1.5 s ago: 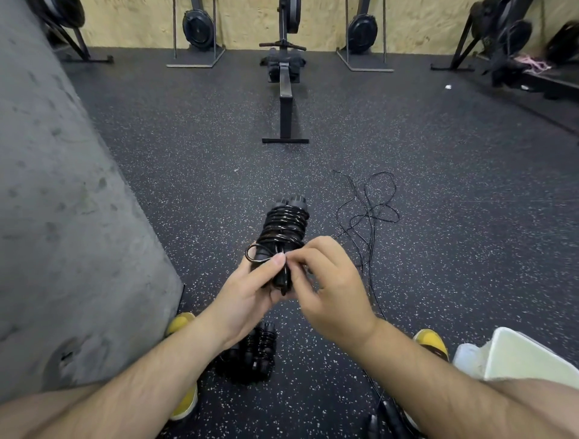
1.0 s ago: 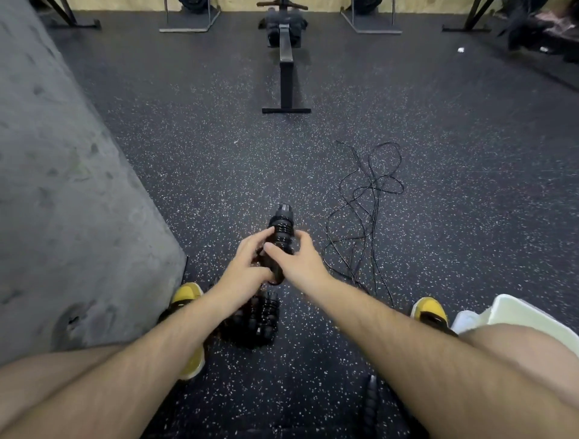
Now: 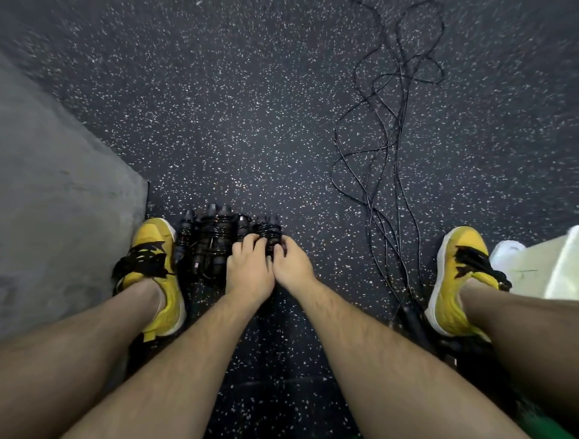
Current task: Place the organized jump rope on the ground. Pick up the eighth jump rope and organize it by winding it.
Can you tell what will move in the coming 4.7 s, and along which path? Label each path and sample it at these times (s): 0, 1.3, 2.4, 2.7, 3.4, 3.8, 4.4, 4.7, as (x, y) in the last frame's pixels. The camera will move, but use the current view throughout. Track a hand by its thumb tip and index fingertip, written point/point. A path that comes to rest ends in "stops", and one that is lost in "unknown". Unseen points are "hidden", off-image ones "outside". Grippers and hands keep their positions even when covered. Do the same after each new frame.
black jump rope with foam handles: (268, 239) (312, 255) stops
black jump rope with foam handles: (416, 326) (410, 341) outside outside (401, 307) (376, 339) (451, 380) (505, 340)
left hand: (267, 252)/(263, 238) (397, 310)/(399, 311) (428, 238)/(462, 257) (462, 218)/(480, 239) (370, 20)/(398, 67) (400, 29)/(422, 76) (559, 42)/(476, 102) (536, 78)/(459, 112)
right hand: (277, 246)/(276, 242) (393, 308)/(395, 301) (445, 278)/(424, 279) (475, 139)/(438, 164) (378, 25)/(395, 79) (399, 95)/(384, 84) (436, 32)/(472, 82) outside/(470, 38)

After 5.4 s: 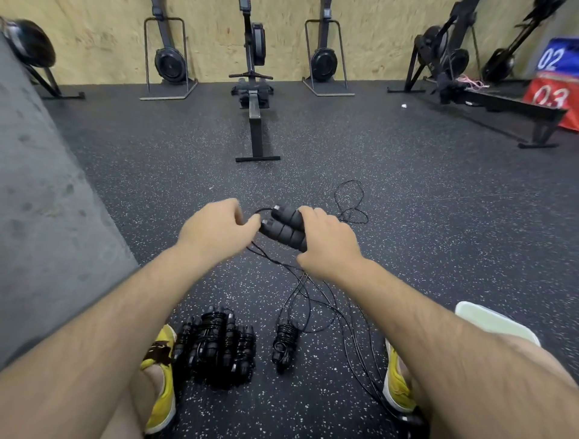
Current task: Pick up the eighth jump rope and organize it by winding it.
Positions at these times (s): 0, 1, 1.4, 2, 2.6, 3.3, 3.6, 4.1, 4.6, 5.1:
black jump rope with foam handles: (291, 231) (279, 208) (260, 230) (279, 235) (283, 251) (271, 237) (300, 257) (274, 231) (306, 250) (286, 231)
left hand: (259, 214)/(244, 226) (280, 233)/(280, 184) (248, 256)/(255, 206) (280, 258)/(270, 210) (282, 275)/(284, 238) (259, 259)/(255, 226) (301, 277)/(297, 241) (266, 254)/(262, 219) (302, 279)/(306, 232) (277, 253)/(279, 208)
right hand: (303, 251)/(301, 219) (213, 268)/(212, 275) (293, 231)/(296, 234) (300, 229)/(306, 240) (319, 211)/(302, 210) (291, 256)/(301, 268) (312, 222)/(316, 230) (288, 264)/(296, 275) (315, 240)/(314, 244) (289, 266)/(301, 277)

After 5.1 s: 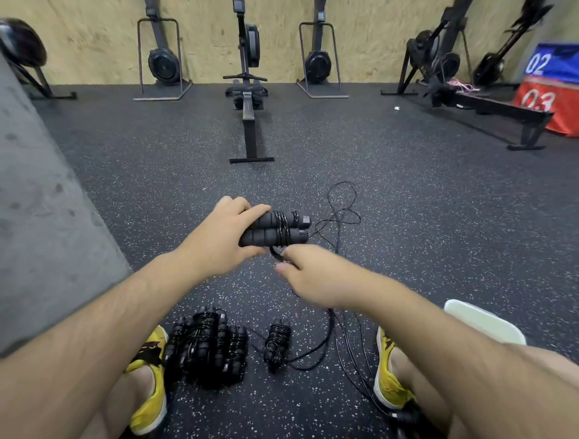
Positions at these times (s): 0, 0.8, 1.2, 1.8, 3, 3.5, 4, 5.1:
black jump rope with foam handles: (274, 229) (275, 216) (278, 258) (280, 226) (277, 230) (309, 253) (272, 212) (259, 200)
left hand: (265, 251)/(268, 207) (261, 240)/(262, 197) (262, 268)/(277, 237) (255, 248)/(260, 214) (240, 247)/(256, 214) (281, 281)/(289, 243) (275, 227)/(264, 208) (251, 201)/(250, 168)
right hand: (277, 264)/(289, 274) (271, 255)/(269, 276) (276, 233)/(279, 233) (262, 268)/(265, 289) (260, 283)/(274, 294) (305, 228)/(303, 235) (279, 246)/(283, 233) (298, 231)/(284, 211)

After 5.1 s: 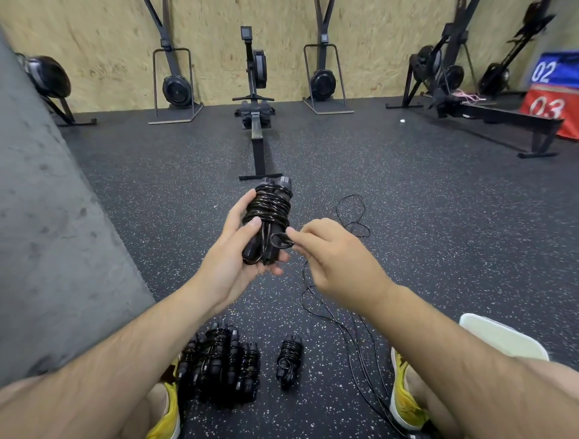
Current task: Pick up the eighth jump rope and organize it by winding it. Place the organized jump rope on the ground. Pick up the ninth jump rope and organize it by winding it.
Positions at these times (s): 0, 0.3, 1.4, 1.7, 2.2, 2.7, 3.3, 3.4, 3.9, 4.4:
black jump rope with foam handles: (289, 362) (289, 362) (289, 362) (289, 362) (289, 362) (289, 362) (275, 357) (273, 357) (266, 354) (266, 362)
black jump rope with foam handles: (268, 220) (272, 221) (267, 220) (274, 223) (266, 221) (236, 246) (255, 328) (264, 337) (291, 352) (289, 359)
left hand: (260, 221)/(260, 190) (265, 223)/(266, 192) (260, 219)/(258, 193) (266, 222)/(264, 195) (259, 224)/(268, 219) (246, 260)/(228, 231) (247, 344)/(247, 323) (255, 355)/(258, 337) (262, 361)/(263, 352) (346, 374)/(349, 369)
right hand: (306, 248)/(292, 229) (305, 249)/(293, 237) (288, 243)/(286, 228) (276, 240)/(273, 239) (280, 237)/(280, 237) (237, 242)/(244, 244) (251, 326)/(259, 328) (261, 337)/(269, 339) (273, 352)/(274, 349) (352, 377)/(355, 373)

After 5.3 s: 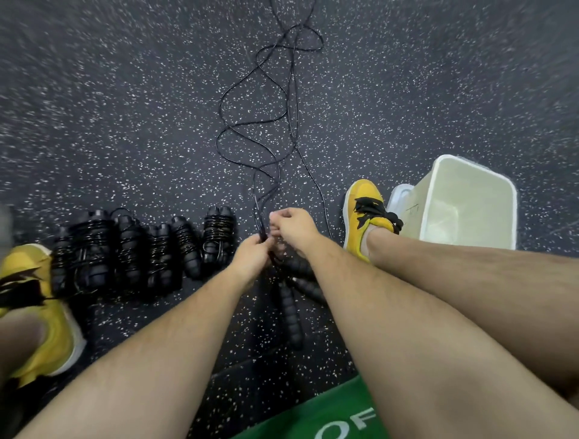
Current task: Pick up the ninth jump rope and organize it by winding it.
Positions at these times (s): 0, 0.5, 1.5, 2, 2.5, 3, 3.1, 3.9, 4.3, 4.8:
black jump rope with foam handles: (289, 290) (275, 297) (282, 314) (286, 357) (289, 431) outside outside (108, 387) (93, 355) (127, 312)
left hand: (273, 237)/(281, 242) (264, 239)/(255, 253) (272, 252)/(280, 251) (244, 183)/(263, 182) (217, 194)/(233, 209) outside unknown
right hand: (272, 216)/(271, 219) (261, 260)/(265, 259) (259, 182)/(259, 202) (264, 206)/(251, 217) (213, 271)/(203, 266) (20, 186)/(37, 187) outside outside outside outside/(10, 109)

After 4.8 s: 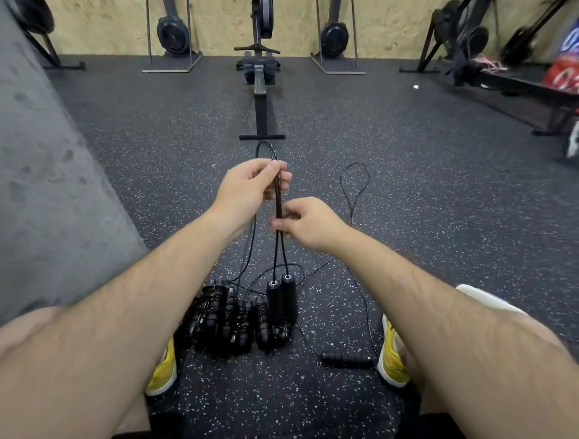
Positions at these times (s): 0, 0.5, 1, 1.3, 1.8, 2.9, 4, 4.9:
black jump rope with foam handles: (282, 299) (278, 251) (277, 202) (282, 176) (274, 182) (283, 161) (279, 176) (282, 157)
left hand: (272, 166)/(286, 169) (275, 207)/(287, 213) (268, 144)/(278, 154) (252, 157)/(234, 164) (258, 190)/(258, 167) (266, 171)/(263, 155) (286, 193)/(274, 155) (290, 165)/(273, 148)
right hand: (273, 223)/(276, 227) (287, 170)/(283, 176) (249, 200)/(284, 178) (273, 194)/(289, 173) (281, 200)/(289, 169) (214, 214)/(211, 208) (298, 165)/(308, 174) (283, 191)/(278, 191)

